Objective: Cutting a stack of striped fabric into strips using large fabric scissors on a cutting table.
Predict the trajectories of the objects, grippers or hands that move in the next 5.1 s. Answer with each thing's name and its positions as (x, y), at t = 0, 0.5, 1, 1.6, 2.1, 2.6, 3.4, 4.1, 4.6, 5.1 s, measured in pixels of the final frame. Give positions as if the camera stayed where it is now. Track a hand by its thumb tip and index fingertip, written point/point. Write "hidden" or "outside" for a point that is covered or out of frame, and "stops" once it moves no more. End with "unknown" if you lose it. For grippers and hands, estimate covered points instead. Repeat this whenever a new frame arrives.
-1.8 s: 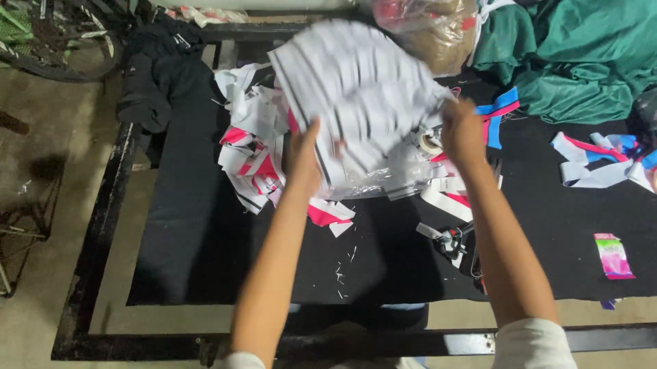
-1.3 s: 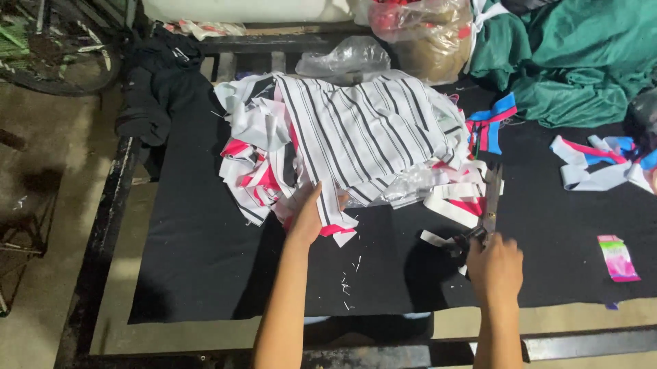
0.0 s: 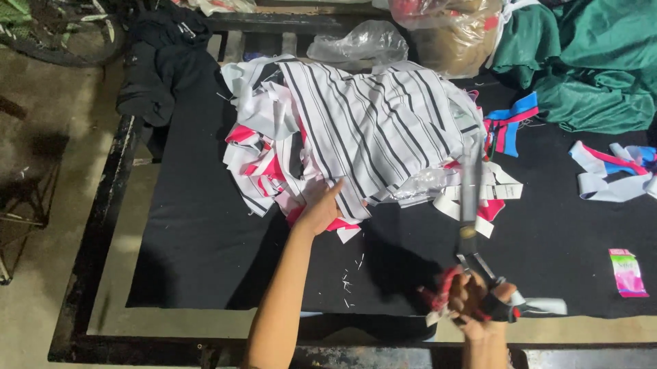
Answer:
large fabric scissors: (468, 241) (384, 232) (380, 230) (375, 240) (370, 230) (366, 222) (366, 221) (366, 223) stops
left hand: (342, 180)/(339, 180) (342, 181)/(341, 177) (333, 168)/(331, 168) (322, 163)/(320, 163) (328, 174)/(329, 173) (329, 184)/(332, 182) (335, 182)/(334, 178) stops
right hand: (511, 286)/(461, 279) (406, 271)/(394, 281) (388, 267)/(382, 270) (389, 276)/(379, 281) (374, 258)/(369, 263) (362, 244)/(362, 251) (362, 246)/(359, 252) (363, 245)/(362, 254) (367, 252)/(364, 253) (368, 245)/(369, 259)

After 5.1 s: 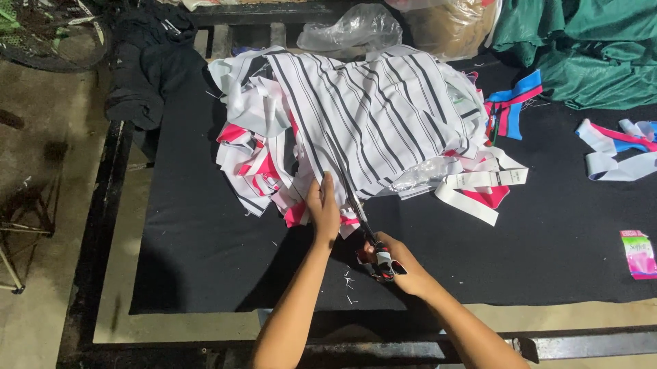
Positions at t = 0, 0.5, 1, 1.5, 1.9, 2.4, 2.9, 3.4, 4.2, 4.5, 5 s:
large fabric scissors: (364, 224) (365, 226) (365, 224) (365, 224) (366, 224) (365, 223) (364, 223) (364, 224) (476, 228) (493, 208) (500, 203)
right hand: (365, 243)/(367, 257) (361, 248)/(364, 257) (360, 247)/(364, 255) (361, 243)/(365, 256) (361, 245)/(367, 258) (362, 245)/(369, 257) (362, 245)/(371, 259) (364, 246)/(371, 259) (458, 256)/(468, 270) (476, 231)/(486, 239) (456, 204)/(465, 203)

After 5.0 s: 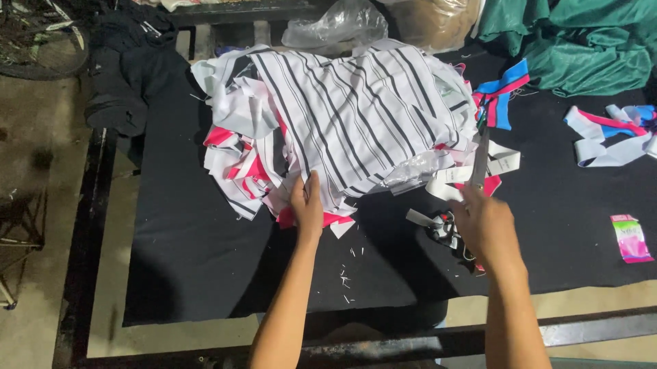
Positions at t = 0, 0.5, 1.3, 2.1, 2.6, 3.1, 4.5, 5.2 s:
white fabric with black stripes: (351, 118) (355, 121) (384, 168) (426, 34) (386, 134) (381, 136) outside (360, 125)
left hand: (313, 176)/(310, 172) (311, 178)/(310, 174) (336, 195)/(327, 191) (344, 60)/(331, 39) (341, 183)/(323, 182) (338, 187)/(322, 183) outside (333, 176)/(312, 156)
right hand: (449, 200)/(458, 198) (425, 153)/(422, 146) (433, 256)/(434, 230) (555, 52)/(558, 31) (447, 187)/(454, 162) (421, 196)/(436, 173) outside (463, 168)/(464, 147)

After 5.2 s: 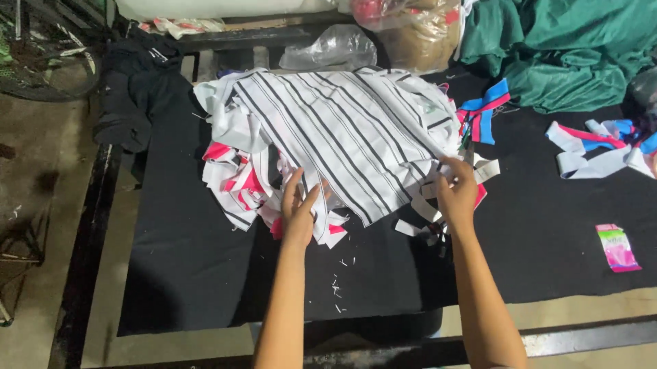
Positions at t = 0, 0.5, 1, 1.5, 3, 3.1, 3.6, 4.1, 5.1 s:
large fabric scissors: (462, 210) (458, 190) (456, 195) (458, 198) (461, 204) (460, 203) (461, 192) (409, 189) (357, 228)
left hand: (319, 186)/(300, 168) (298, 180)/(293, 175) (300, 182)/(282, 175) (299, 181)/(280, 177) (312, 191)/(300, 167) (313, 191)/(305, 170) (306, 181)/(303, 169) (300, 181)/(272, 166) (304, 181)/(278, 172)
right hand: (442, 177)/(442, 157) (442, 208)/(457, 197) (443, 216)/(464, 204) (444, 221)/(468, 221) (432, 233)/(455, 235) (438, 230)/(458, 232) (457, 203)/(482, 189) (393, 222)/(401, 204) (373, 258)/(367, 264)

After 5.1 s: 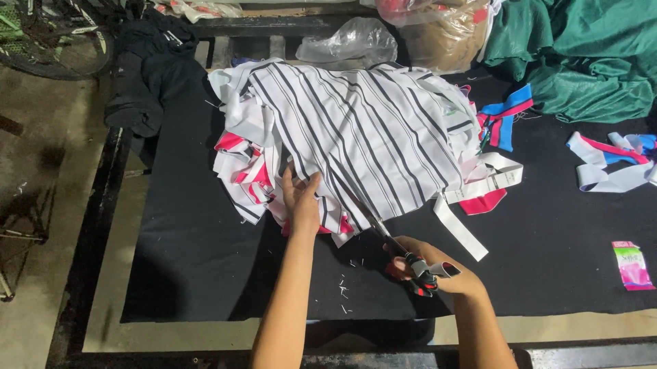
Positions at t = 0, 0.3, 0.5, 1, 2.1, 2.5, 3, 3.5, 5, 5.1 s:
large fabric scissors: (382, 232) (379, 237) (374, 235) (362, 225) (354, 213) stops
left hand: (319, 176)/(293, 165) (322, 178)/(291, 162) (323, 179)/(291, 161) (327, 182)/(293, 162) (313, 170)/(294, 162) (317, 169)/(309, 179) (316, 175)/(319, 173) stops
right hand: (390, 262)/(382, 267) (385, 266)/(379, 271) (380, 266)/(374, 266) (365, 252)/(359, 245) (353, 235)/(351, 228) (349, 239)/(347, 230) stops

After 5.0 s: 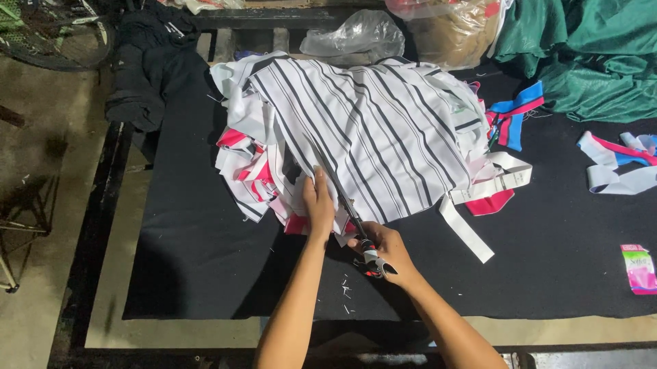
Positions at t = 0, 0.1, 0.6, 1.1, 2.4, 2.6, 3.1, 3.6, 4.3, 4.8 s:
white fabric with black stripes: (363, 136) (364, 138) (364, 138) (365, 138) (364, 140) (362, 140) (363, 142) (362, 141) (350, 143) (365, 163)
large fabric scissors: (355, 217) (355, 219) (354, 219) (355, 219) (406, 247) (460, 263) (499, 230) (494, 232) (499, 225) (499, 225)
left hand: (321, 177)/(321, 171) (320, 178)/(320, 172) (321, 178)/(321, 172) (323, 178)/(323, 171) (315, 175)/(303, 179) (313, 174)/(301, 178) (311, 175)/(298, 175) (329, 182)/(303, 160) (335, 186)/(307, 170) (332, 192)/(314, 180)
right hand: (351, 240)/(350, 234) (350, 241)/(349, 234) (350, 241)/(349, 233) (349, 241)/(348, 232) (415, 284)/(408, 259) (454, 286)/(458, 256) (476, 255)/(482, 260) (459, 242)/(478, 255) (451, 198)/(457, 196) (450, 244)/(445, 239)

